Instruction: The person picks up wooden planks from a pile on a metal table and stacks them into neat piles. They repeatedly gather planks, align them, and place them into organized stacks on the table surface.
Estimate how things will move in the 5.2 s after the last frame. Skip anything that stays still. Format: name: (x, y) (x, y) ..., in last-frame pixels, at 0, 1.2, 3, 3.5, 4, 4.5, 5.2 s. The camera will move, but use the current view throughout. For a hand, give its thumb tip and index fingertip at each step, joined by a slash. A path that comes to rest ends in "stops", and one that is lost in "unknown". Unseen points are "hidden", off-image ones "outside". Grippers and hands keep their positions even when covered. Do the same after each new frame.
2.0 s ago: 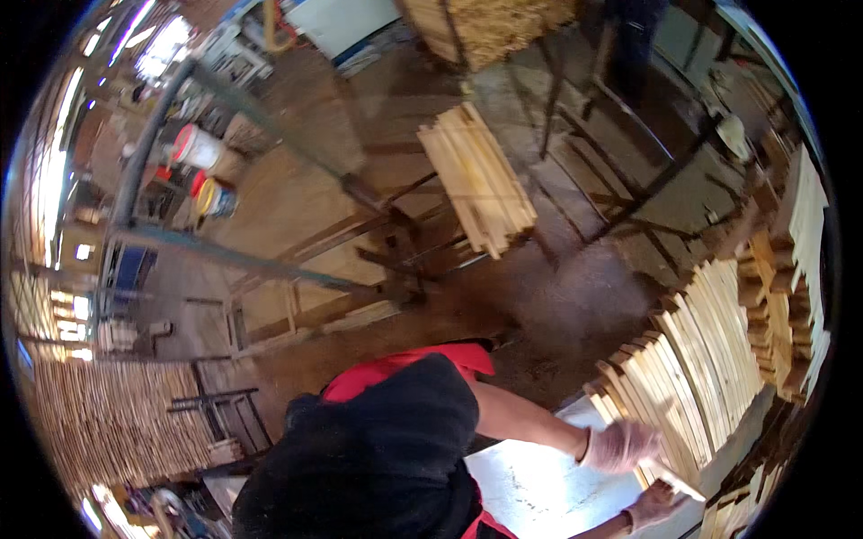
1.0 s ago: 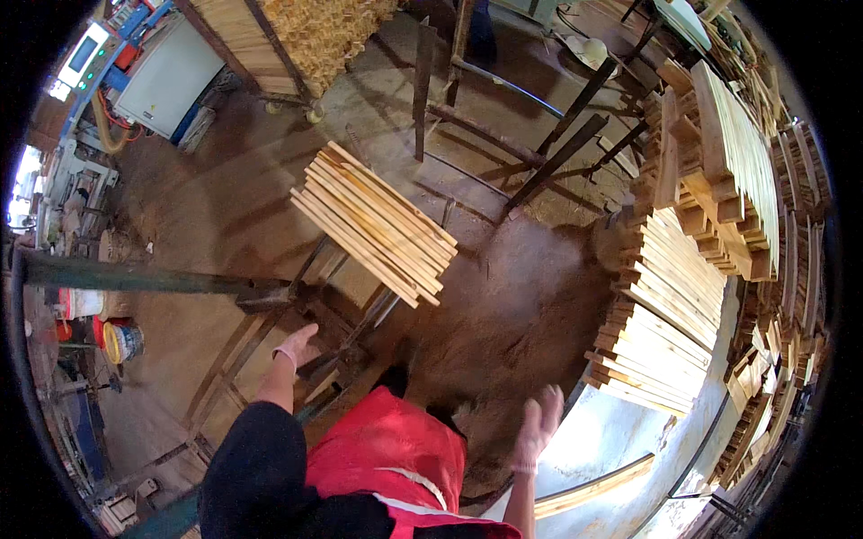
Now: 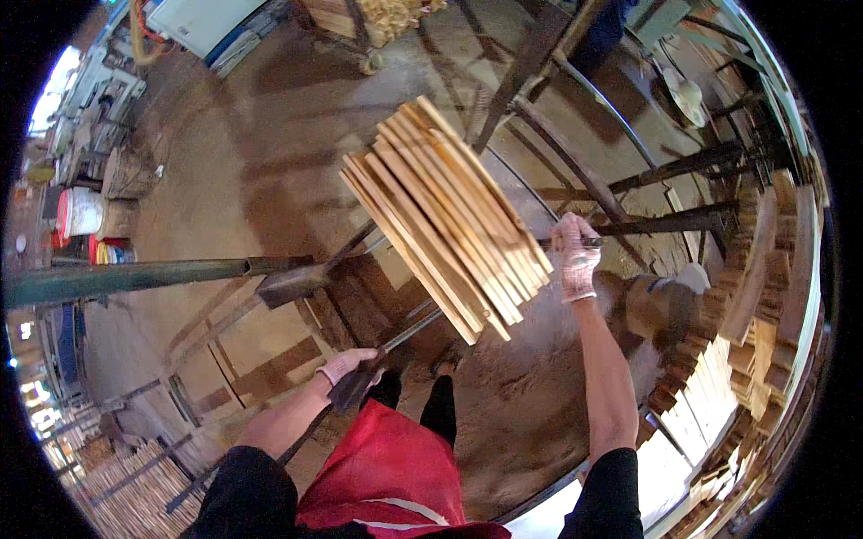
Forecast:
metal cart loaded with slats: (445, 222) (476, 219) (480, 197) (480, 197) (480, 197) hidden hidden
left hand: (378, 355)/(381, 367) (471, 240)/(448, 228) (358, 379)/(350, 379) (331, 384)/(327, 374) (529, 530)/(539, 508) outside outside
right hand: (569, 214)/(564, 229) (588, 224)/(591, 230) (210, 517)/(194, 462) outside/(407, 537) outside outside outside

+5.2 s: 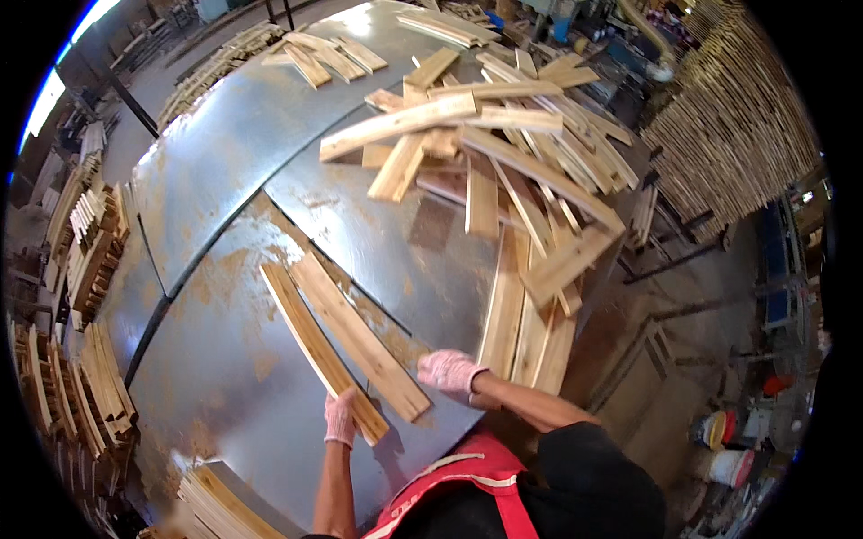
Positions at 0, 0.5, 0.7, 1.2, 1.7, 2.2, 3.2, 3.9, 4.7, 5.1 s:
golden wooden plank: (321, 353) (298, 304) (312, 266) (307, 345) (295, 394) (307, 396) (279, 393) hidden hidden hidden
pale wooden plank: (398, 124) (371, 174) (341, 245) hidden hidden hidden hidden hidden hidden hidden
wide pale wooden plank: (492, 119) (492, 119) (492, 119) (446, 247) (323, 390) hidden hidden hidden hidden hidden
tan wooden plank: (573, 263) (573, 263) (573, 263) (573, 263) (573, 263) (596, 257) (339, 361) hidden hidden hidden
light wooden plank: hidden hidden hidden hidden hidden hidden hidden (379, 173) (229, 401) (270, 425)
pair of wooden planks: hidden (470, 165) (470, 165) (470, 165) (470, 165) (470, 165) (470, 165) (433, 130) (391, 272) (313, 396)
left hand: (353, 390)/(346, 383) (332, 351)/(324, 347) (344, 305)/(345, 306) (327, 384)/(322, 374) (307, 417)/(299, 407) (326, 319)/(282, 290) (327, 443)/(320, 439) (395, 242)/(386, 241) (256, 448)/(266, 422) (317, 476)/(314, 470)
right hand: (417, 365)/(420, 358) (411, 178)/(416, 159) (390, 288)/(400, 280) (437, 279)/(446, 270) (504, 251)/(540, 229) (575, 279)/(607, 266) (380, 376)/(361, 379) (491, 162)/(494, 159) (416, 332)/(415, 288) (346, 405)/(345, 373)

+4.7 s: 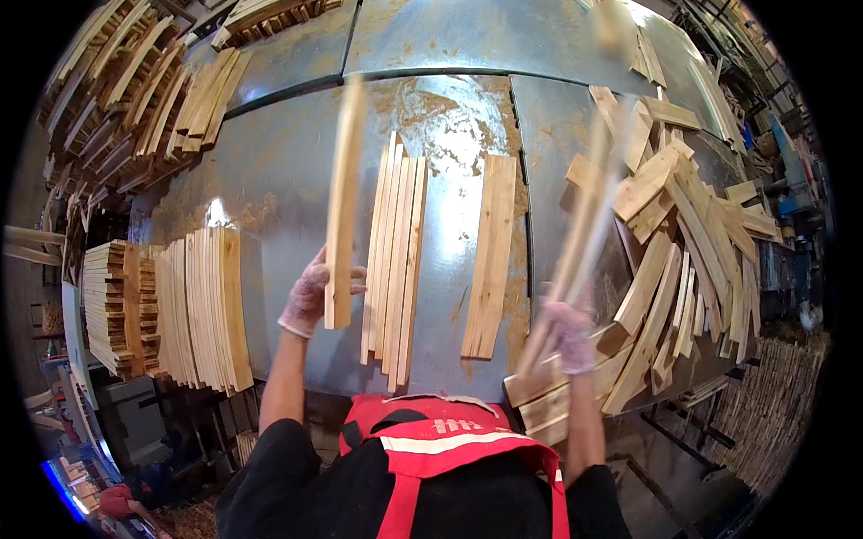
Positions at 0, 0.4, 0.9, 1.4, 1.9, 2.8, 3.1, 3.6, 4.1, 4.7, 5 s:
light wooden plank: (344, 202) (341, 249) hidden hidden hidden hidden hidden hidden hidden hidden hidden
pair of wooden planks: (587, 243) (423, 265) hidden hidden hidden hidden hidden hidden hidden hidden hidden
broad wooden plank: hidden hidden (649, 214) (647, 285) (648, 283) (648, 283) (648, 283) (648, 283) hidden hidden hidden
long pale wooden plank: hidden hidden (696, 242) (696, 242) (718, 269) (653, 376) (683, 379) (698, 365) stops
yellowish wooden plank: hidden hidden (705, 222) (705, 222) (705, 222) (705, 222) (705, 222) (714, 227) (624, 207) (533, 133) (531, 136)
pale knotted wooden plank: hidden hidden hidden hidden hidden (687, 246) (687, 246) (687, 246) (644, 263) (611, 146) (606, 143)
bundle of wooden planks: (394, 263) (397, 259) (415, 266) (415, 266) (415, 266) (415, 266) (401, 263) (392, 253) stops
left hand: (331, 263)/(355, 248) (338, 324)/(339, 316) (378, 252)/(360, 227) (623, 224)/(606, 176) (604, 225)/(617, 195) (352, 325)/(354, 306) (401, 240)/(394, 203) (667, 215)/(675, 173) (557, 257)/(556, 247) (520, 220)/(504, 183) (519, 214)/(501, 174)
right hand: (551, 299)/(576, 267) (430, 295)/(449, 268) (648, 219)/(662, 231) (689, 333)/(687, 306) (715, 271)/(718, 277) (659, 383)/(652, 383) (699, 385)/(690, 384) (681, 294)/(679, 292) (634, 288)/(634, 283) (617, 146)/(641, 156) (606, 145)/(629, 163)

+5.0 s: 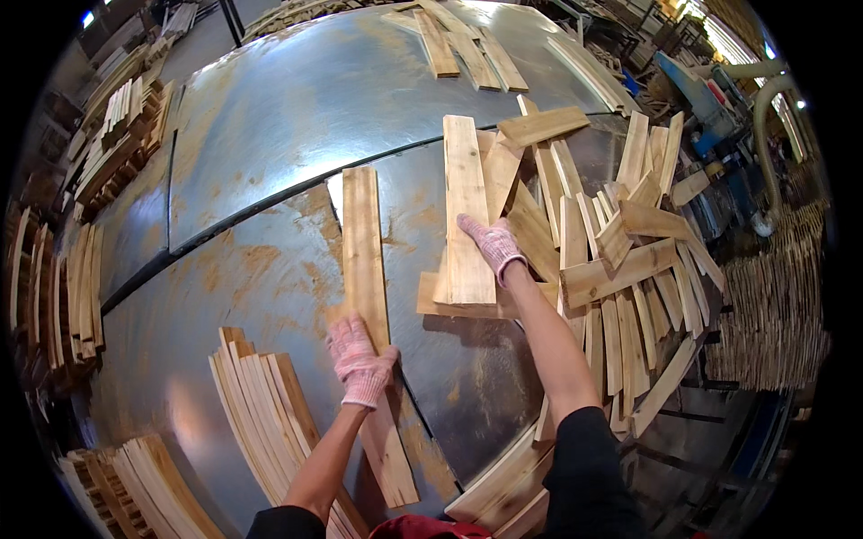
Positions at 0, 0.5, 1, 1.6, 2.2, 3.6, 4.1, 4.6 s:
yellowish wooden plank: (364, 263) (330, 353) (232, 464) (247, 476) (247, 476) hidden hidden hidden
pale knotted wooden plank: (467, 209) (441, 384) (421, 394) (432, 256) (444, 401) hidden hidden hidden
smooth wooden plank: hidden (467, 343) (467, 343) (467, 343) (438, 414) hidden hidden hidden
streaked wooden plank: hidden hidden hidden hidden hidden (475, 354) (431, 287) (448, 268)
wide tan wooden plank: hidden hidden hidden hidden hidden (600, 326) (578, 335) (577, 235)
left hand: (389, 350)/(352, 315) (342, 388)/(339, 376) (267, 503)/(257, 491) (377, 458)/(357, 429) (439, 450)/(428, 414) (352, 411)/(334, 373) (417, 368)/(407, 317) (421, 371)/(421, 310)
right hand: (463, 222)/(502, 221) (470, 436)/(497, 409) (451, 469)/(476, 431) (455, 349)/(474, 309) (429, 419)/(452, 390) (469, 469)/(458, 447) (588, 323)/(587, 289) (604, 263)/(604, 218)

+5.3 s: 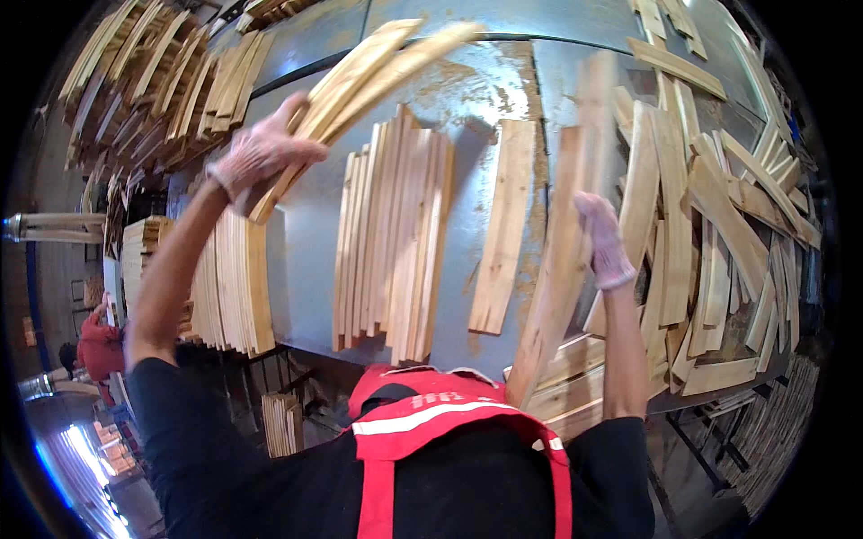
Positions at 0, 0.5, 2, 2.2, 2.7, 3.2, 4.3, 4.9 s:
wide tan wooden plank: (573, 229) (448, 247) (419, 244) (399, 324) (293, 275) (306, 322) hidden hidden
bundle of wooden planks: (396, 236) (401, 247) (317, 306) (311, 355) (287, 288) (313, 262) (324, 263) (309, 290)
left hand: (316, 155)/(310, 98) (342, 292)/(339, 263) (247, 268)/(267, 260) (249, 313)/(271, 295) (266, 260)/(271, 235) (281, 283)/(272, 271) (347, 354)/(338, 351) (289, 396)/(285, 395)
right hand: (581, 198)/(569, 199) (459, 221)/(485, 213) (422, 309)/(428, 290) (395, 333)/(397, 310) (341, 265)/(330, 233) (370, 262)/(346, 242) (367, 273)/(386, 245) (341, 313)/(357, 278)

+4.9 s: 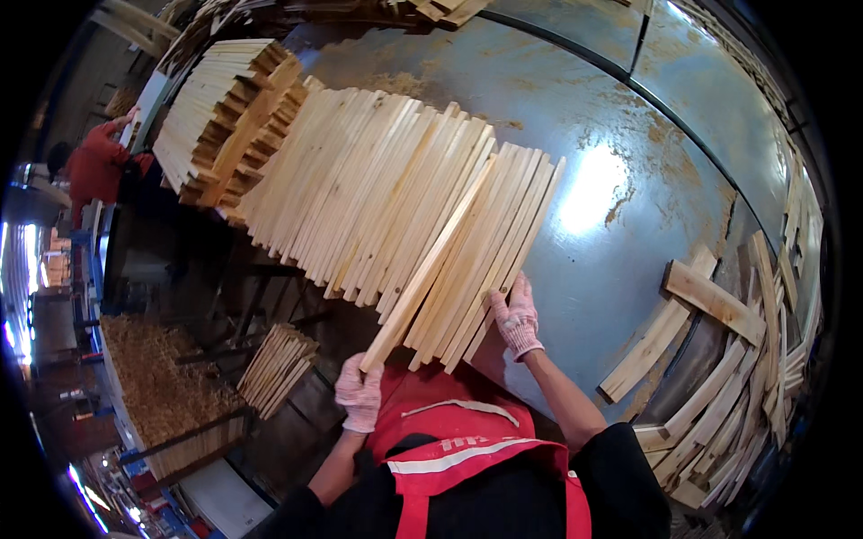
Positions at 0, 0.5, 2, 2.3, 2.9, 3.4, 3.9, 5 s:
knotty wooden plank: (658, 330) (658, 330) (664, 322) (703, 350) (686, 402) (678, 340) (664, 280) (627, 266)
bundle of wooden planks: (465, 249) (443, 253) hidden hidden hidden hidden hidden hidden
dark-grained wooden plank: (429, 267) (239, 283) (720, 241) (708, 245) (647, 266) (628, 266) (660, 107) (650, 129)
thin wooden plank: hidden hidden hidden (676, 248) (647, 302) (657, 293) (657, 270) (614, 253)
beige wooden plank: hidden hidden hidden hidden (758, 303) (758, 303) (758, 303) (695, 269)
left hand: (373, 362)/(364, 356) (147, 230)/(163, 230) (674, 296)/(685, 241) (662, 282)/(676, 231) (634, 292)/(626, 293) (606, 301)/(604, 296) (647, 118)/(643, 114) (621, 267)/(612, 257)
right hand: (488, 294)/(521, 267) (389, 281)/(390, 185) (632, 345)/(664, 333) (684, 358)/(707, 328) (669, 455)/(670, 426) (652, 372)/(662, 353) (641, 331)/(644, 313) (690, 328)/(702, 331)

